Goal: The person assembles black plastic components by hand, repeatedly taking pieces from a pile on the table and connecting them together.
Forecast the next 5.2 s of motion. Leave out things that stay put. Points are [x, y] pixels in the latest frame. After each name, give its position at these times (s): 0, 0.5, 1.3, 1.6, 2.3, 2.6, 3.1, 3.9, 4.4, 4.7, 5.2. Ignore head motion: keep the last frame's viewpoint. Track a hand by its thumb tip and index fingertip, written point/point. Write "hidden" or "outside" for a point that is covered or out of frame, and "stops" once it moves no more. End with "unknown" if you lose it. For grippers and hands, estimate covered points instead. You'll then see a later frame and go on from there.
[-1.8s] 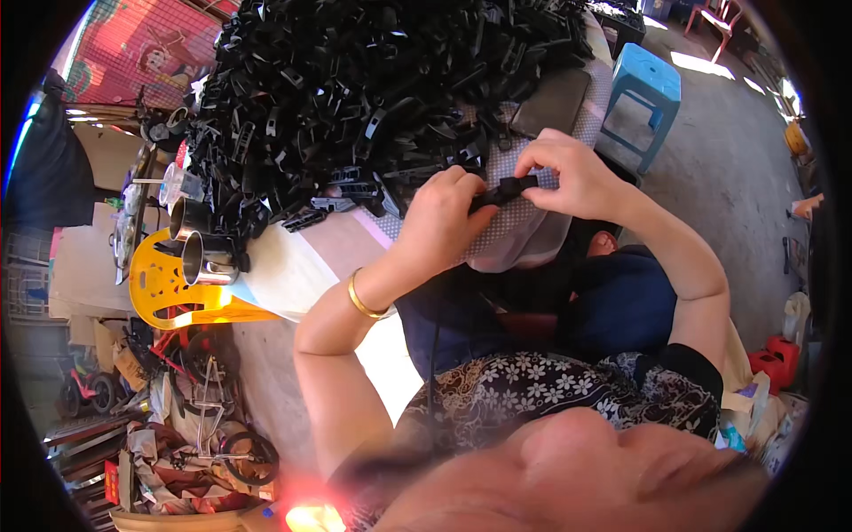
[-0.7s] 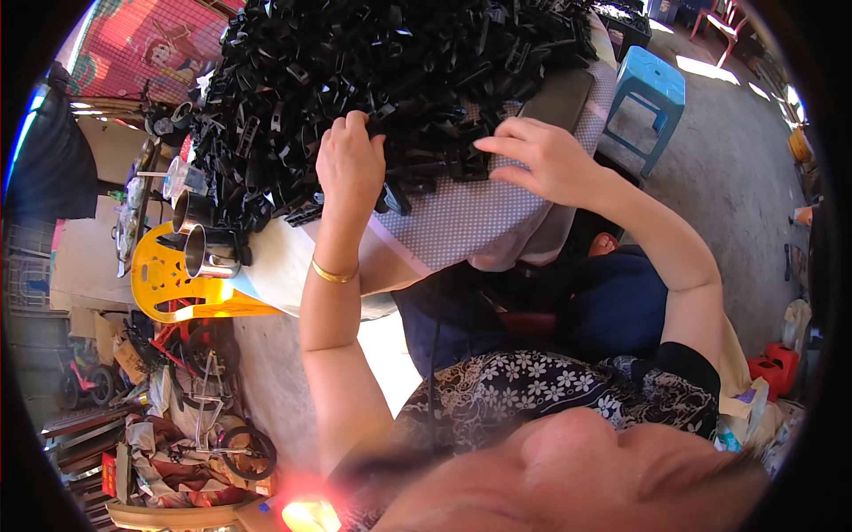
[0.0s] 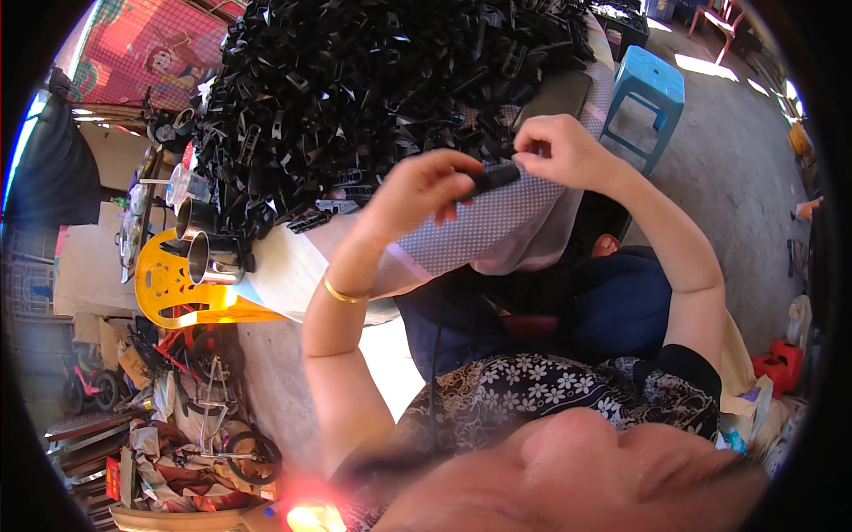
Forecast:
long black plastic clip body: [490, 180] [495, 197] [506, 207] [509, 225] hidden hidden hidden hidden hidden hidden hidden
small black plastic insert: [538, 148] [537, 168] [524, 197] hidden hidden hidden hidden hidden hidden hidden hidden
long black plastic clip body: hidden hidden hidden hidden [460, 173] [454, 186] [487, 201] [496, 206] [496, 229] hidden hidden
small black plastic insert: hidden hidden hidden hidden hidden [500, 201] [518, 189] hidden hidden hidden hidden
long black plastic clip body: hidden hidden hidden hidden hidden hidden hidden [455, 159] [462, 153] [488, 202] [491, 204]
small black plastic insert: hidden hidden hidden hidden hidden hidden hidden [504, 150] [504, 205] [525, 181] [512, 188]
left hand: [465, 180]/[476, 168] [474, 197]/[482, 170] [494, 220]/[487, 203] [457, 242]/[470, 200] [448, 184]/[451, 166] [450, 170]/[458, 146] [479, 206]/[471, 184] [447, 174]/[439, 149] [450, 160]/[456, 139] [477, 192]/[486, 190] [487, 224]/[471, 207]
right hand: [524, 162]/[527, 155] [547, 171]/[542, 158] [532, 208]/[526, 192] [538, 224]/[531, 208] [511, 145]/[489, 124] [516, 193]/[493, 187] [524, 203]/[512, 180] [506, 167]/[503, 144] [513, 222]/[503, 205] [536, 197]/[526, 174] [531, 194]/[518, 178]

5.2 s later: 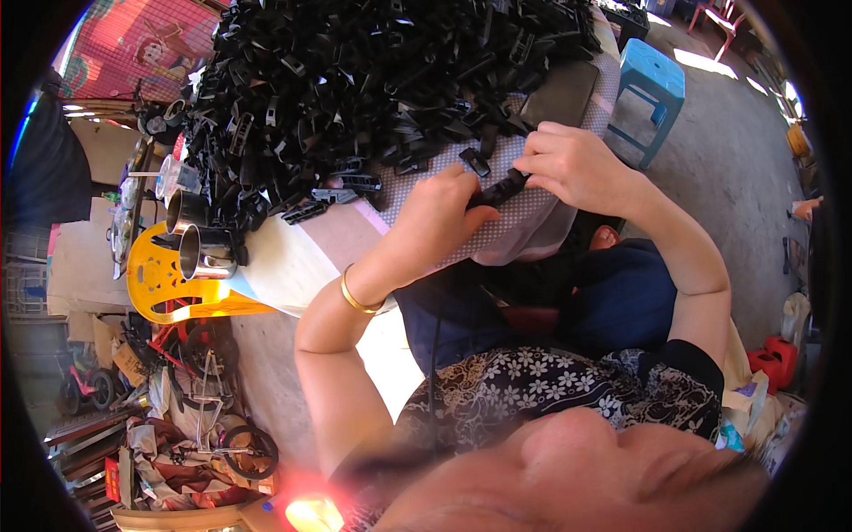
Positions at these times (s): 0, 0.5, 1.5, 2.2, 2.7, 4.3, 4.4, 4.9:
long black plastic clip body: [495, 194] [508, 226] hidden hidden hidden hidden hidden hidden
small black plastic insert: hidden hidden [528, 161] [530, 177] [514, 182] hidden hidden hidden
left hand: [491, 215]/[474, 197] [476, 207]/[464, 183] [485, 204]/[471, 180] [481, 201]/[473, 184] [490, 204]/[483, 185] [434, 140]/[432, 124] [433, 143]/[433, 128] [435, 145]/[434, 131]
right hand: [536, 185]/[524, 169] [539, 225]/[534, 209] [540, 171]/[529, 149] [540, 186]/[534, 170] [516, 195]/[518, 177] [530, 175]/[528, 164] [527, 177]/[527, 163] [527, 177]/[513, 160]

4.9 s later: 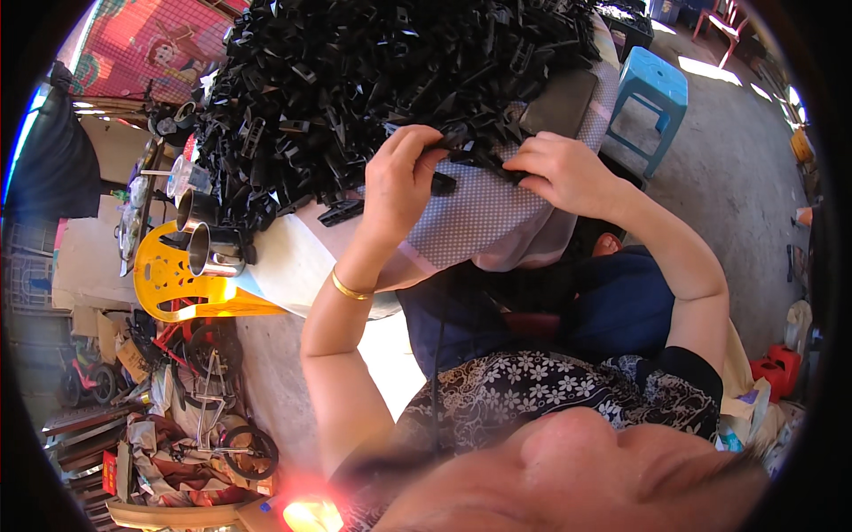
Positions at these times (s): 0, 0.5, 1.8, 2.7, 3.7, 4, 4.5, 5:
long black plastic clip body: [450, 141] [492, 199] [507, 220] [507, 220] hidden hidden hidden hidden
long black plastic clip body: hidden hidden [468, 170] [492, 187] hidden hidden hidden hidden
long black plastic clip body: hidden hidden hidden hidden [396, 185] [459, 162] [494, 185] [495, 200]
small black plastic insert: hidden hidden hidden hidden hidden [492, 138] [518, 165] [522, 192]
left hand: [438, 151]/[437, 137] [473, 181]/[482, 172] [452, 175]/[455, 164] [487, 197]/[478, 177] [390, 201]/[384, 181] [450, 174]/[444, 155] [490, 213]/[494, 194] [485, 209]/[493, 188]
right hand: [528, 183]/[514, 166] [531, 197]/[514, 178] [525, 160]/[512, 147] [535, 181]/[530, 162] [489, 173]/[473, 151] [500, 163]/[498, 152] [522, 178]/[509, 156] [535, 205]/[527, 183]

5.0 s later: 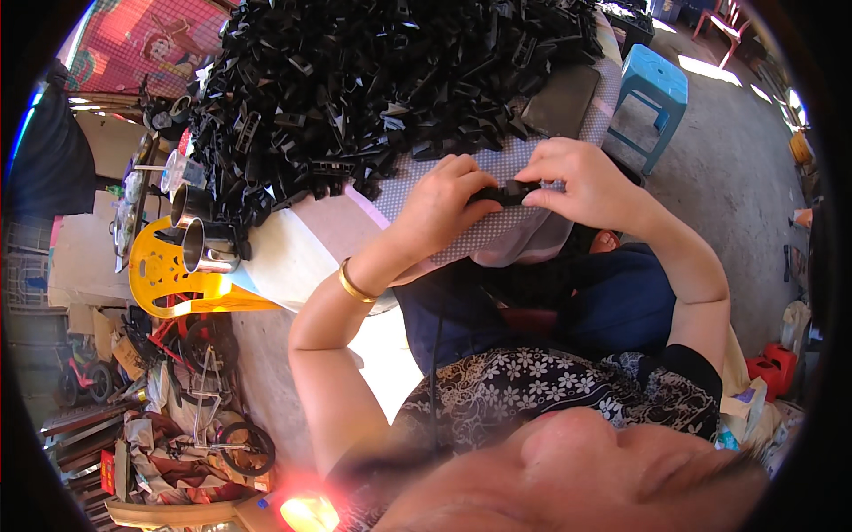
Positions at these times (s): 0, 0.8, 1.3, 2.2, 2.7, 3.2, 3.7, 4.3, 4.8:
long black plastic clip body: [495, 196] [507, 197] [524, 223] hidden hidden hidden hidden hidden hidden
long black plastic clip body: hidden hidden [448, 148] [474, 184] [492, 194] [501, 206] [501, 206] hidden hidden
long black plastic clip body: hidden hidden hidden hidden hidden hidden [436, 137] [486, 188] [468, 185]
small black plastic insert: hidden hidden hidden [478, 157] [478, 157] [490, 163] [531, 170] [540, 211] [499, 166]
left hand: [485, 204]/[493, 184] [495, 208]/[487, 193] [436, 156]/[427, 136] [472, 192]/[467, 172] [482, 209]/[477, 188] [431, 118]/[412, 112] [417, 134]/[403, 115] [492, 191]/[503, 165] [466, 200]/[457, 178]
right hand: [536, 201]/[528, 179] [535, 199]/[528, 181] [494, 168]/[489, 143] [514, 187]/[508, 167] [513, 202]/[506, 184] [495, 175]/[478, 153] [539, 178]/[530, 161] [558, 224]/[539, 206] [512, 178]/[500, 157]

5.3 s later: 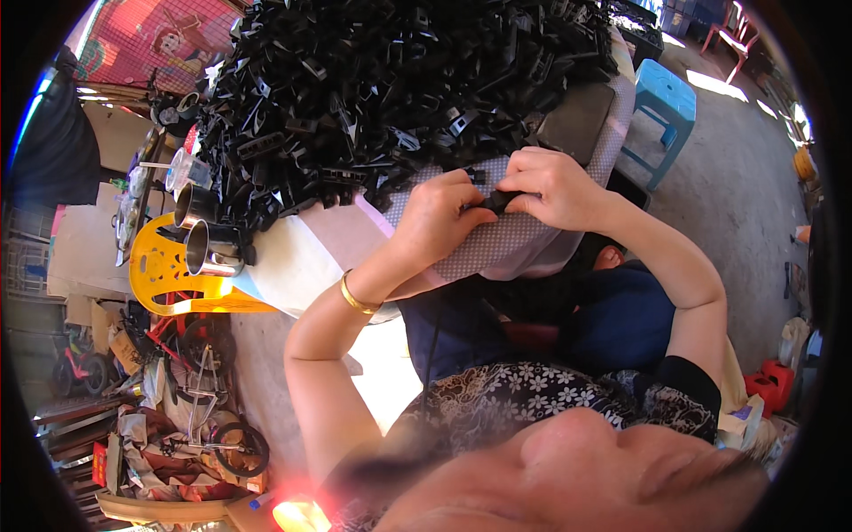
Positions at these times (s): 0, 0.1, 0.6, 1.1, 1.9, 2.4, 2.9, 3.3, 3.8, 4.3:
long black plastic clip body: [495, 202] [507, 209] [515, 236] [515, 236] hidden hidden hidden hidden hidden hidden
long black plastic clip body: hidden hidden hidden [500, 194] [501, 201] [517, 233] stops
small black plastic insert: hidden hidden [461, 179] [541, 188] [518, 196] hidden hidden hidden hidden hidden
long black plastic clip body: hidden hidden hidden hidden hidden hidden [417, 132] [482, 208] [485, 202] [490, 203]
left hand: [487, 218]/[478, 201] [486, 212]/[480, 194] [438, 157]/[440, 138] [493, 209]/[498, 191] [492, 213]/[488, 193] [394, 147]/[403, 130] [407, 133]/[408, 119] [472, 187]/[480, 176] [472, 215]/[473, 193] [481, 209]/[478, 193]
right hand: [513, 210]/[507, 189] [519, 220]/[512, 198] [483, 195]/[466, 174] [554, 196]/[545, 174] [524, 208]/[519, 190] [517, 157]/[516, 131] [513, 164]/[503, 151] [509, 176]/[488, 158] [533, 200]/[518, 174] [531, 202]/[521, 187]

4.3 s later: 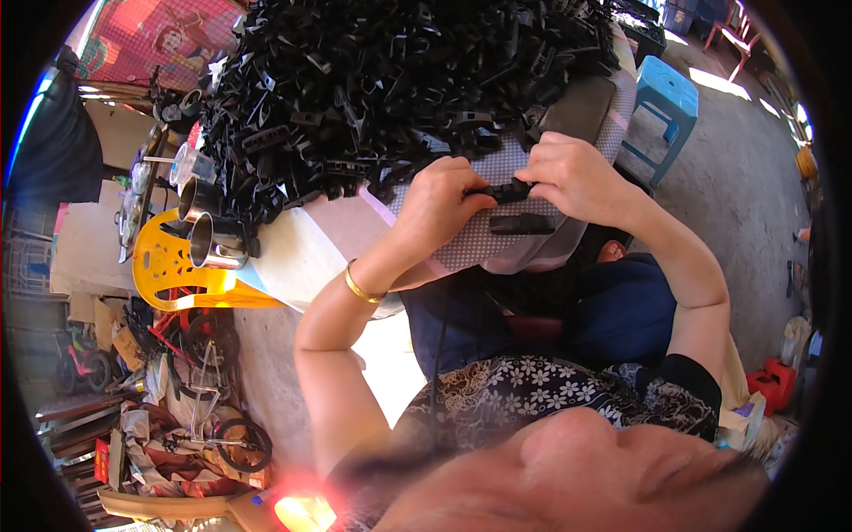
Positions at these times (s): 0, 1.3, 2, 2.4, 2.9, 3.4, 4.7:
long black plastic clip body: hidden hidden hidden hidden [488, 164] [498, 207] hidden
small black plastic insert: hidden hidden [516, 174] [511, 189] [519, 155] [550, 182] hidden
left hand: [486, 201]/[483, 185] [429, 163]/[360, 130] [459, 118]/[443, 75] [430, 142]/[446, 127] [463, 196]/[472, 161] [485, 196]/[500, 177] [422, 115]/[405, 106]
right hand: [536, 194]/[526, 178] [499, 218]/[491, 181] [519, 186]/[509, 168] [525, 199]/[512, 175] [521, 168]/[513, 144] [560, 196]/[549, 175] [564, 131]/[558, 112]

